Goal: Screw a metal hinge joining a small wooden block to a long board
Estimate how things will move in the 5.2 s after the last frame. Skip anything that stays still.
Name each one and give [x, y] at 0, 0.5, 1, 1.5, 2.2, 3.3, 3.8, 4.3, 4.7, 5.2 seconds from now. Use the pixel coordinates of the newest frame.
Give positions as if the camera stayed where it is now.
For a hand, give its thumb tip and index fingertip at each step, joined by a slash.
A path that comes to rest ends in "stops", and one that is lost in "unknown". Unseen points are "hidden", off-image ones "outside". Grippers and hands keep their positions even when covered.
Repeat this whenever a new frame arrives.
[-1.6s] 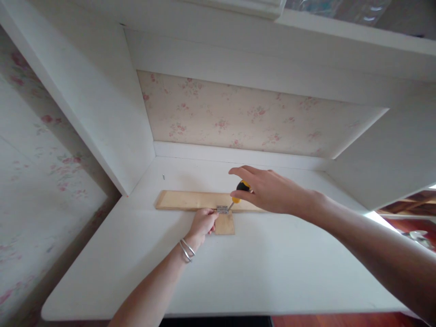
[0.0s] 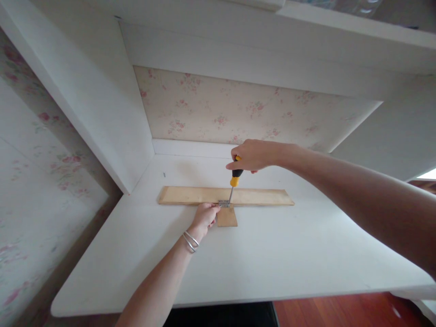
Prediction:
right hand: [232, 171]/[234, 166] [234, 172]/[235, 168] [234, 175]/[230, 168] [235, 173]/[234, 167] [234, 172]/[234, 167] [234, 175]/[231, 167] [235, 173]/[233, 167] [234, 171]/[235, 167] [232, 176]/[235, 170] [229, 175]/[241, 174]

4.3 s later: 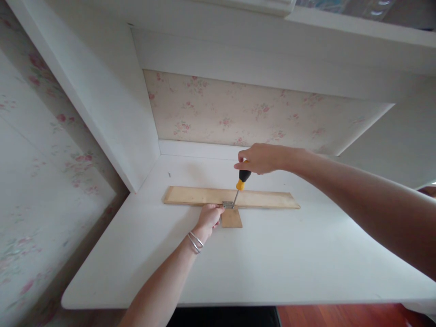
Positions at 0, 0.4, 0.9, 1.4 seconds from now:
right hand: [239, 172]/[240, 168] [238, 177]/[240, 172] [234, 176]/[246, 175] [243, 166]/[263, 169]

